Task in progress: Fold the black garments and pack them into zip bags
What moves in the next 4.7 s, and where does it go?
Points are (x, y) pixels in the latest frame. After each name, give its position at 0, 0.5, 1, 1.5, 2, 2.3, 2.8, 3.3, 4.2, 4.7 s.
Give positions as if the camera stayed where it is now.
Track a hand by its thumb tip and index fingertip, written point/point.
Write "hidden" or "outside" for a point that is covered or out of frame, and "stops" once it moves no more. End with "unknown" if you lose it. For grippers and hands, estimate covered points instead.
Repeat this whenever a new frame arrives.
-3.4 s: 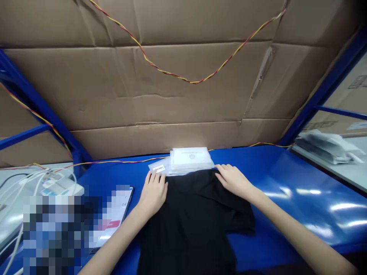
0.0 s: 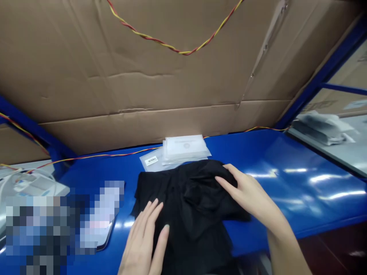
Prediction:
black garment: (192, 210) (179, 221) (190, 218) (190, 211) (187, 207) (189, 209) (184, 224) (185, 220) (185, 206) (181, 201)
frosted ROCKBROS zip bag: (185, 146) (185, 146) (185, 146) (185, 146) (183, 147) (179, 153) (177, 178) (173, 179) (172, 178) (175, 175)
left hand: (163, 231)/(162, 204) (170, 224)/(176, 215) (193, 223)/(188, 192) (180, 214)/(179, 191) (175, 154)/(181, 153) (160, 161)/(171, 158) (166, 210)/(175, 187) (177, 219)/(184, 198) (170, 208)/(177, 188) (175, 203)/(175, 188)
right hand: (219, 177)/(217, 172) (189, 224)/(177, 204) (209, 219)/(201, 212) (193, 208)/(205, 205) (194, 206)/(195, 191) (198, 205)/(194, 193) (188, 203)/(186, 208) (188, 194)/(179, 193) (198, 183)/(195, 183) (192, 207)/(194, 202)

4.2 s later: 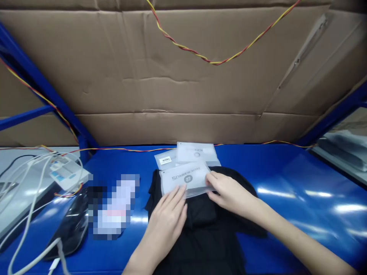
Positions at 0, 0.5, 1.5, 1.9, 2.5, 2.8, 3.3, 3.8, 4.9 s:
black garment: (198, 210) (196, 204) (192, 194) (194, 192) (193, 190) (195, 188) (195, 189) (195, 186) hidden
frosted ROCKBROS zip bag: (187, 180) (191, 177) (186, 173) (191, 175) (193, 176) (193, 175) (193, 177) (194, 175) (201, 176)
left hand: (184, 209)/(192, 191) (189, 205)/(190, 190) (182, 190)/(188, 187) (184, 192)/(190, 189) (181, 195)/(181, 207) (180, 191)/(181, 182) (178, 189)/(179, 181) (185, 190)/(180, 178) (191, 199)/(192, 201)
right hand: (212, 189)/(209, 188) (207, 212)/(209, 207) (202, 212)/(197, 184) (213, 193)/(203, 190) (212, 188)/(210, 190) (207, 192)/(209, 183) (212, 186)/(210, 184) (220, 182)/(217, 186) (202, 211)/(193, 208)

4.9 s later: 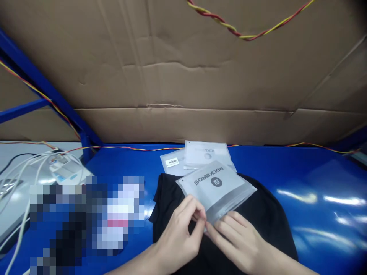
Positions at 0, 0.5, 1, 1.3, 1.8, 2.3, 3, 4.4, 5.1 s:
black garment: (252, 218) (252, 218) (252, 218) (252, 218) (252, 218) (252, 218) (213, 220) (227, 256) (224, 255)
frosted ROCKBROS zip bag: (217, 189) (216, 189) (213, 188) (211, 186) (209, 187) (256, 162) (284, 175) stops
left hand: (205, 218)/(205, 221) (204, 221)/(207, 222) (197, 217)/(201, 220) (192, 213)/(206, 211) (191, 212)/(202, 213) (181, 195)/(185, 186) (162, 180)/(166, 173) (200, 265)/(206, 238) (194, 264)/(191, 229)
right hand: (218, 235)/(207, 228) (221, 240)/(207, 236) (227, 214)/(225, 221) (247, 185)/(250, 194) (234, 194)/(223, 185) (266, 178)/(261, 178) (249, 179)/(247, 178) (219, 262)/(205, 240) (277, 235)/(281, 235)

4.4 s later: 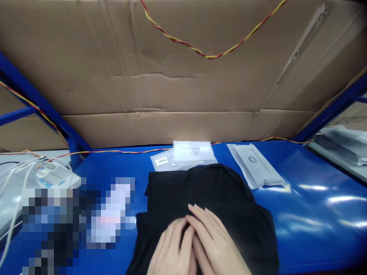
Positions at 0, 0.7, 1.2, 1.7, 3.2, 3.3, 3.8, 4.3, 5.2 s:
black garment: (209, 233) (209, 236) (195, 244) (191, 238) (200, 223) (200, 223) (210, 217) (207, 209) (203, 201)
frosted ROCKBROS zip bag: (194, 151) (194, 151) (194, 151) (194, 151) (194, 151) (194, 151) (194, 151) (193, 152) (187, 155)
left hand: (187, 245)/(192, 221) (183, 247)/(179, 215) (177, 238)/(165, 214) (176, 236)/(166, 213) (189, 235)/(189, 211) (199, 232)/(202, 208) (230, 239)/(226, 199) (186, 165)/(187, 161) (171, 166)/(178, 163)
right hand: (201, 235)/(190, 220) (248, 209)/(251, 210) (213, 218)/(206, 211) (205, 224)/(212, 230) (200, 222)/(194, 200) (209, 226)/(197, 204) (208, 163)/(207, 165) (213, 166)/(205, 167) (211, 208)/(213, 203)

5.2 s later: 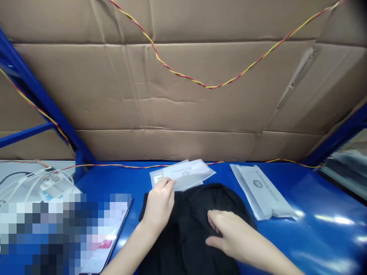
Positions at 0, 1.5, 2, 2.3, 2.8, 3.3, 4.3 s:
black garment: (204, 229) (201, 223) (202, 219) (202, 218) (200, 212) (200, 210) (195, 205)
frosted ROCKBROS zip bag: (188, 175) (196, 185) (195, 179) (195, 178) (188, 177) (181, 178) (183, 180)
left hand: (170, 186)/(177, 183) (189, 217)/(195, 200) (183, 209)/(190, 199) (183, 208)/(189, 194) (183, 208)/(187, 190) (178, 202)/(184, 190) (173, 207)/(185, 197)
right hand: (211, 240)/(214, 234) (203, 202)/(194, 196) unknown

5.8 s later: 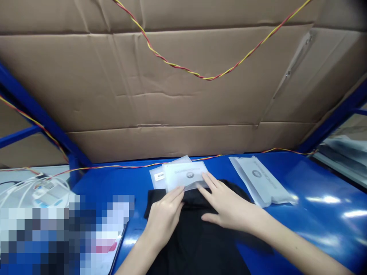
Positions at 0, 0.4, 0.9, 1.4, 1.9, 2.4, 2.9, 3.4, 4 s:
frosted ROCKBROS zip bag: (187, 176) (188, 181) (189, 187) (191, 188) (189, 189) (193, 189) (199, 187) (199, 185) (186, 184)
left hand: (180, 201)/(187, 190) (177, 198)/(183, 197) (172, 197)/(179, 197) (179, 200)/(185, 199) (180, 202)/(184, 202) (186, 202)/(180, 199) (176, 201)/(173, 217) (181, 206)/(177, 216) (164, 200)/(160, 208)
right hand: (206, 213)/(196, 187) (211, 192)/(205, 195) (212, 210)/(199, 198) unknown

